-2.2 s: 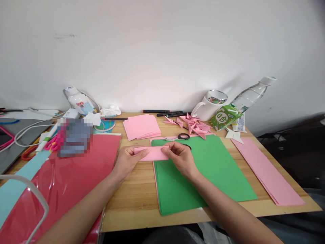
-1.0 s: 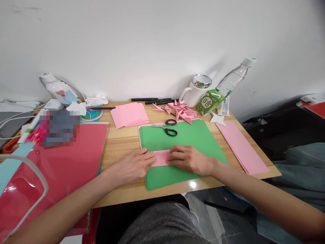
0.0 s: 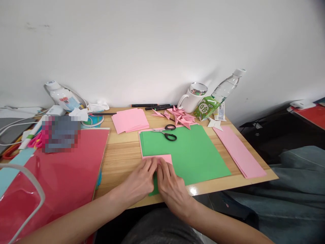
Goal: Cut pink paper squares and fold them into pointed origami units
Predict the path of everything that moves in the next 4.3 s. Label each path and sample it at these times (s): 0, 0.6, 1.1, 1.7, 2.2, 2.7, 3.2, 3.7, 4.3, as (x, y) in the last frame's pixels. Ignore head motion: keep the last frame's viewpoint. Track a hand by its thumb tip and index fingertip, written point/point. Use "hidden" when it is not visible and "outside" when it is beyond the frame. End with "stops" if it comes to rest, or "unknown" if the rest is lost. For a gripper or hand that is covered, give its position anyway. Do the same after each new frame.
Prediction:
pink paper square: (158, 161) (156, 162) (158, 163) (155, 164) (158, 165) (142, 130) (133, 136) (135, 140) (137, 144)
left hand: (151, 177)/(155, 169) (150, 172)/(155, 166) (149, 171)/(158, 165) (135, 169)/(147, 161) (134, 165)/(146, 156) (137, 134)/(139, 133) (134, 140)/(132, 144) (137, 142)/(137, 139) (134, 144)/(140, 140)
right hand: (167, 174)/(158, 161) (168, 167)/(162, 164) (171, 165)/(161, 158) (166, 170)/(159, 159) (161, 161)/(160, 159) (146, 127)/(149, 126) (132, 150)/(133, 133) (138, 141)/(137, 142) (147, 129)/(143, 134)

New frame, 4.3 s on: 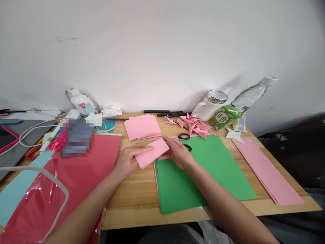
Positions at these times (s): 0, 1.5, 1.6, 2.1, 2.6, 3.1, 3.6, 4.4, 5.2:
pink paper square: (152, 153) (152, 159) (152, 159) (152, 160) (152, 159) (152, 159) (151, 161) (152, 161) (154, 166)
left hand: (148, 154)/(154, 149) (155, 158)/(154, 152) (155, 158)/(154, 151) (154, 156)/(154, 150) (153, 156)/(153, 151) (154, 157)/(153, 151) (157, 159)/(157, 153) (157, 159)/(157, 153) (159, 165)/(153, 168)
right hand: (162, 138)/(157, 142) (155, 151)/(154, 143) (155, 151)/(154, 143) (155, 152)/(154, 143) (157, 148)/(157, 146) (157, 149)/(158, 146) (156, 150)/(157, 147) (156, 149)/(157, 148) (153, 156)/(154, 154)

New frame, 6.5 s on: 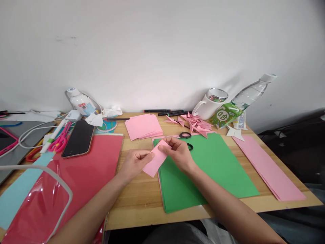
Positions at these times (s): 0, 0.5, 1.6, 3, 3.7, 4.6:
pink paper square: (156, 159) (157, 166) (156, 167) (167, 144) (160, 149) (158, 159)
left hand: (156, 154)/(154, 164) (157, 160)/(144, 169) (155, 159)/(147, 169) (150, 144)/(150, 139) (160, 157)/(155, 154) (155, 150)/(150, 163)
right hand: (160, 147)/(161, 145) (156, 157)/(156, 145) (159, 156)/(158, 154) (172, 135)/(173, 138) (163, 150)/(162, 140) (156, 150)/(156, 153)

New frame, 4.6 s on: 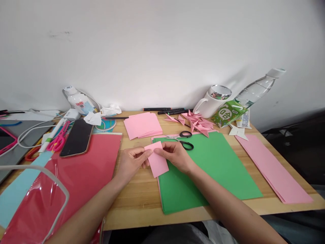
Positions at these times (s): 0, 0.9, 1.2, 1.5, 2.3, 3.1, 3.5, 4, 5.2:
pink paper square: (157, 159) (158, 162) (158, 162) (158, 162) (159, 163) (161, 173) (153, 159) (163, 170) (172, 160)
left hand: (154, 151)/(148, 163) (154, 151)/(148, 164) (154, 151)/(148, 165) (154, 152)/(147, 164) (154, 153)/(149, 166) (154, 154)/(149, 162) (144, 143)/(141, 151) (158, 153)/(147, 160) (164, 170)/(170, 167)
right hand: (155, 151)/(155, 154) (155, 152)/(157, 154) (154, 152)/(158, 154) (158, 148)/(161, 151) (159, 144)/(160, 149) (157, 161)/(162, 162) (170, 155)/(173, 156) (169, 190)/(161, 167) (178, 154)/(180, 160)

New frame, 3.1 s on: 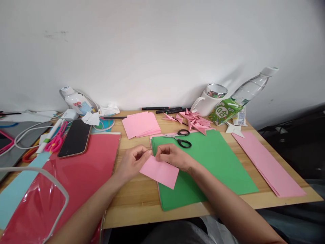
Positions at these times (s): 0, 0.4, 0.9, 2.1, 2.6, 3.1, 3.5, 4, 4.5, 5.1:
pink paper square: (159, 171) (151, 157) (161, 168) (170, 157) (172, 155) (170, 155) (167, 153) stops
left hand: (152, 152)/(148, 161) (142, 142)/(140, 150) (156, 151)/(145, 158) (162, 168)/(168, 165) (161, 164)/(166, 163) (166, 170)/(165, 166) (164, 173)/(163, 167) (166, 177)/(167, 166) (172, 184)/(172, 170) (173, 187)/(173, 168)
right hand: (155, 159)/(160, 161) (168, 153)/(171, 154) (167, 187)/(159, 165) (176, 152)/(178, 158) (185, 151)/(183, 149) (175, 180)/(174, 173) (171, 162)/(177, 166) (172, 159)/(175, 162) (172, 159)/(171, 156) (178, 159)/(167, 153)

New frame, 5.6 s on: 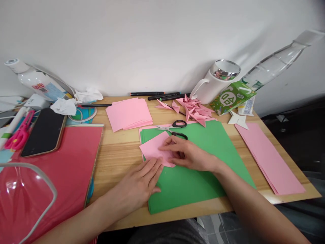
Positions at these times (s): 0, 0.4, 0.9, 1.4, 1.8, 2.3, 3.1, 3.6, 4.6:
left hand: (162, 189)/(163, 166) (162, 188)/(163, 166) (162, 189)/(164, 166) (162, 190)/(163, 166) (164, 190)/(163, 166) (162, 191)/(165, 175) (163, 194)/(161, 175) (164, 201)/(167, 175) (157, 174)/(150, 175)
right hand: (170, 160)/(157, 151) (171, 159)/(157, 151) (171, 160)/(157, 152) (170, 159)/(159, 155) (166, 165)/(160, 159) (166, 166)/(161, 159) (164, 161)/(162, 160) (168, 156)/(163, 161) (166, 166)/(160, 155)

